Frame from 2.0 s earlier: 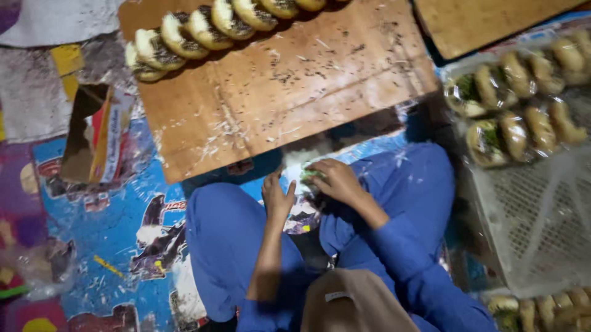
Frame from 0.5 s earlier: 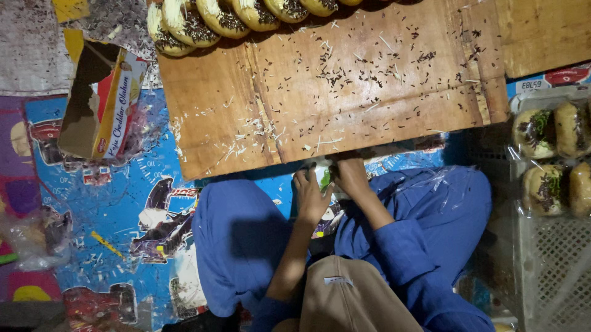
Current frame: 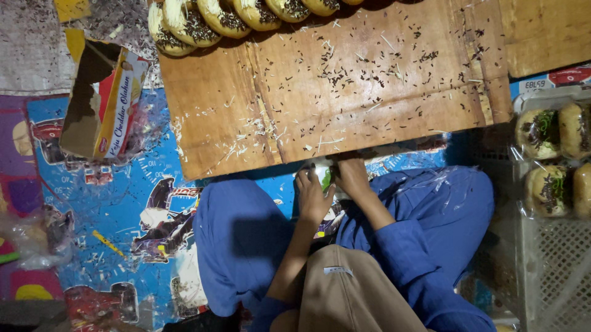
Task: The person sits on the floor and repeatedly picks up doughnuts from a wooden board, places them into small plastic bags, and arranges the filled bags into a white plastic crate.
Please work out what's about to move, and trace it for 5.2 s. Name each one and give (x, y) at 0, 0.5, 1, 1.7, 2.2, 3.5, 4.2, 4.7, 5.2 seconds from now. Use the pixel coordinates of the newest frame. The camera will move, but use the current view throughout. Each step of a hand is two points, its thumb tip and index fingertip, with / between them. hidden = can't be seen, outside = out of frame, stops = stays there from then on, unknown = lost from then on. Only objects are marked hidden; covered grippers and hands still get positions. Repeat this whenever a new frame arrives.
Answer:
doughnut with chocolate sprinkles and cheese: hidden hidden hidden hidden hidden (464, 78) (362, 281) (347, 292) outside
small clear plastic bag with green print: (322, 175) (322, 174) (323, 173) (338, 173) (379, 197) (238, 179) (271, 201) (337, 286) outside
left hand: (333, 187)/(313, 166) (334, 187)/(313, 166) (334, 178)/(311, 160) (333, 183)/(326, 178) (404, 248)/(424, 227) (199, 183)/(216, 153) (239, 215)/(258, 159) (317, 280)/(338, 198) (375, 296)/(375, 283)
right hand: (335, 173)/(334, 158) (333, 170)/(333, 158) (330, 168)/(329, 155) (343, 203)/(336, 191) (370, 213)/(360, 183) (457, 102)/(536, 22) (357, 278)/(443, 218) (340, 287)/(408, 268) (378, 309)/(373, 289)

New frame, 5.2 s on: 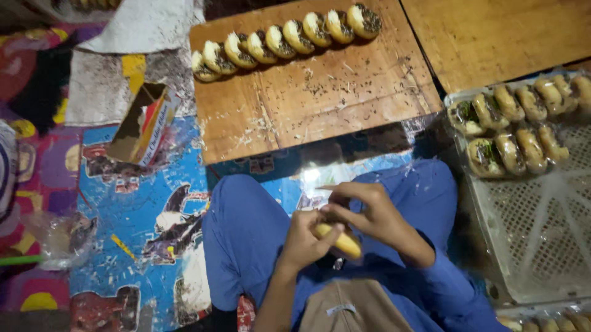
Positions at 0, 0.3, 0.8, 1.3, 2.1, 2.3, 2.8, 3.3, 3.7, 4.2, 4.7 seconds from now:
doughnut with chocolate sprinkles and cheese: (338, 240) (342, 252) (278, 201) (297, 221) (250, 217) (253, 216) (254, 221) (288, 174) stops
small clear plastic bag with green print: (336, 238) (342, 250) (278, 202) (297, 225) (250, 217) (253, 216) (254, 223) (288, 174) stops
small clear plastic bag with green print: hidden hidden hidden hidden hidden hidden hidden (317, 179) (322, 168) (308, 158) (260, 189)
left hand: (337, 227)/(338, 222) (326, 226)/(328, 229) (266, 205)/(270, 185) (265, 202)/(273, 185) (219, 192)/(223, 196) (217, 188)/(222, 193) (236, 232)/(236, 241) (272, 177)/(270, 176) (320, 178)/(317, 170) (282, 160)/(292, 141) (240, 184)/(246, 180)
right hand: (331, 213)/(325, 196) (336, 226)/(318, 210) (389, 161)/(389, 159) (299, 211)/(302, 200) (271, 192)/(272, 193) (263, 181)/(264, 189) (277, 219)/(281, 224) (322, 166)/(322, 162) (325, 188)/(324, 185) (318, 198)/(307, 166) (351, 23)/(405, 5)

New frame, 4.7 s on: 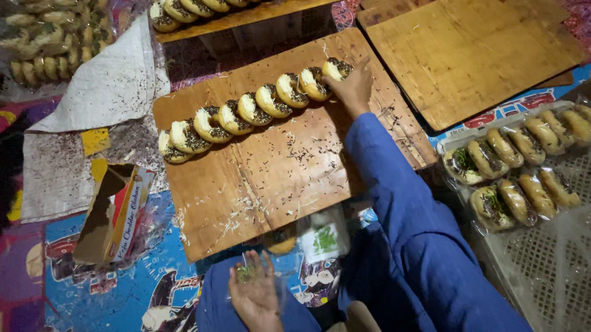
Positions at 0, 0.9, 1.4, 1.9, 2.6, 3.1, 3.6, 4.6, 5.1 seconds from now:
doughnut with chocolate sprinkles and cheese: (338, 73) (330, 259) (316, 315) (316, 323) outside outside (276, 323) (231, 304) (243, 296)
small clear plastic bag with green print: (254, 275) (259, 256) (295, 293) (310, 322) outside outside (276, 322) (231, 305) (245, 299)
left hand: (230, 274)/(237, 269) (229, 270)/(244, 247) (269, 304)/(271, 254) (297, 328)/(301, 263) outside/(353, 325) outside outside/(244, 323) (217, 328)/(215, 330) (231, 311)/(232, 318)
right hand: (323, 77)/(375, 54) (335, 278)/(362, 207) outside/(354, 272) outside/(352, 281) outside outside/(353, 331) (337, 309)/(328, 272) (268, 282)/(266, 282) (298, 262)/(302, 262)

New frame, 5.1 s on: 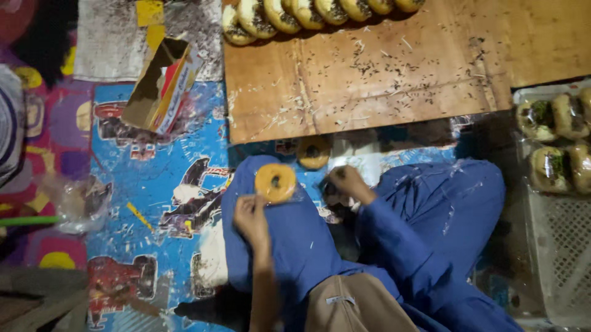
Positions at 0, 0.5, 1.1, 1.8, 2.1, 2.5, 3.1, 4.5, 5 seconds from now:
doughnut with chocolate sprinkles and cheese: (275, 183) (319, 156) (319, 153) stops
doughnut with chocolate sprinkles and cheese: (409, 4) (409, 4) (409, 4) (409, 4) (409, 4) outside (430, 67) (356, 190) (402, 270)
small clear plastic bag with green print: (276, 185) (319, 156) (319, 153) stops
small clear plastic bag with green print: hidden (347, 165) (344, 158) (417, 143) (348, 143) (284, 155) (273, 160) (352, 188) (404, 268)
left hand: (261, 192)/(260, 199) (319, 157)/(310, 148) (340, 168)/(317, 150) (420, 198)/(425, 174) (316, 152)/(331, 127) (258, 156)/(267, 147) (247, 161)/(261, 152) (340, 178)/(332, 154) (371, 223)/(372, 223)
right hand: (327, 174)/(330, 176) (354, 145)/(355, 129) (355, 154)/(357, 154) (398, 169)/(405, 139) (352, 202)/(351, 153) outside (426, 100)/(471, 41) (374, 221)/(372, 218) (395, 238)/(382, 224)

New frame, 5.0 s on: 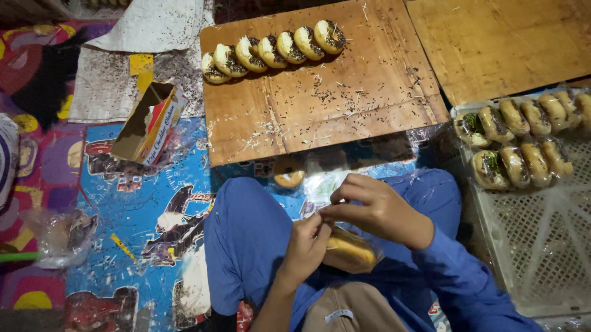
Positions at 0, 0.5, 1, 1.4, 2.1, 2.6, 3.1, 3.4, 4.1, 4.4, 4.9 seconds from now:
doughnut with chocolate sprinkles and cheese: (348, 251) (317, 222) (284, 190) (297, 229) (258, 210) (285, 177) (292, 174) (288, 169) stops
doughnut with chocolate sprinkles and cheese: (329, 37) (329, 37) (329, 37) (329, 37) (329, 37) (329, 37) (329, 37) (329, 37) (329, 37) (330, 34) (357, 93)
small clear plastic bag with green print: (349, 249) (317, 221) (281, 191) (298, 233) (259, 212) (286, 178) (292, 174) (288, 169) stops
small clear plastic bag with green print: hidden hidden hidden hidden hidden (319, 191) (325, 187) (329, 179) (262, 164) (267, 178) (269, 173)
left hand: (329, 222)/(331, 223) (303, 214)/(308, 202) (288, 224)/(251, 203) (266, 200)/(277, 196) (240, 220)/(240, 223) (272, 179)/(268, 183) (306, 183)/(290, 167) (340, 181)/(330, 169) (242, 156)/(251, 153) (245, 174)/(254, 170) (245, 166)/(259, 159)
right hand: (337, 222)/(323, 209) (363, 178)/(362, 169) (297, 220)/(303, 186) (304, 207)/(302, 206) (282, 210)/(283, 215) (333, 181)/(337, 180) (334, 173)/(333, 170) (350, 197)/(345, 190) (317, 130)/(309, 123) (317, 38)/(359, 15) (354, 120)/(382, 73)

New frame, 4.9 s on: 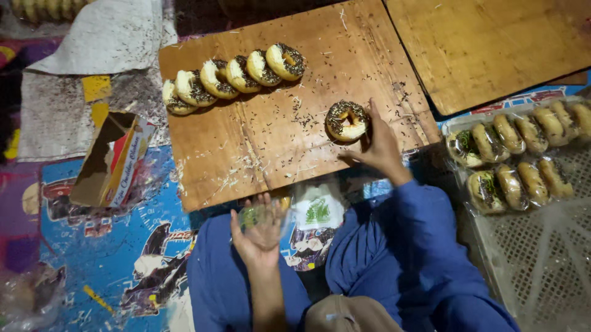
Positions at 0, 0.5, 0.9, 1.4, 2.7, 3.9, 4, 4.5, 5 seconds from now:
doughnut with chocolate sprinkles and cheese: (280, 201) (280, 201) (280, 201) (280, 201) (280, 201) (280, 201) (280, 201) (317, 228) (366, 264)
doughnut with chocolate sprinkles and cheese: (347, 122) (315, 252) (294, 259) (335, 290) (272, 277) (242, 256) (247, 265) (280, 211) (290, 215)
small clear plastic bag with green print: (280, 201) (280, 201) (280, 201) (280, 201) (280, 201) (280, 201) (280, 201) (317, 228) (367, 264)
small clear plastic bag with green print: (259, 217) (266, 218) (283, 240) (327, 266) (272, 255) (246, 251) (249, 262) (281, 210) (291, 214)
left hand: (230, 213)/(246, 201) (229, 222)/(245, 196) (263, 255)/(269, 196) (296, 241)/(284, 215) (258, 282)/(238, 253) (224, 271)/(224, 271) (228, 278)/(229, 279) (269, 214)/(256, 216) (284, 200)/(284, 202)
right hand: (346, 149)/(373, 99) (317, 260)/(351, 199) (313, 262)/(352, 211) (335, 273)/(328, 267) (348, 241)/(339, 205) (276, 245)/(274, 244) (274, 256)/(274, 257) (288, 207)/(299, 198) (298, 211)/(295, 207)

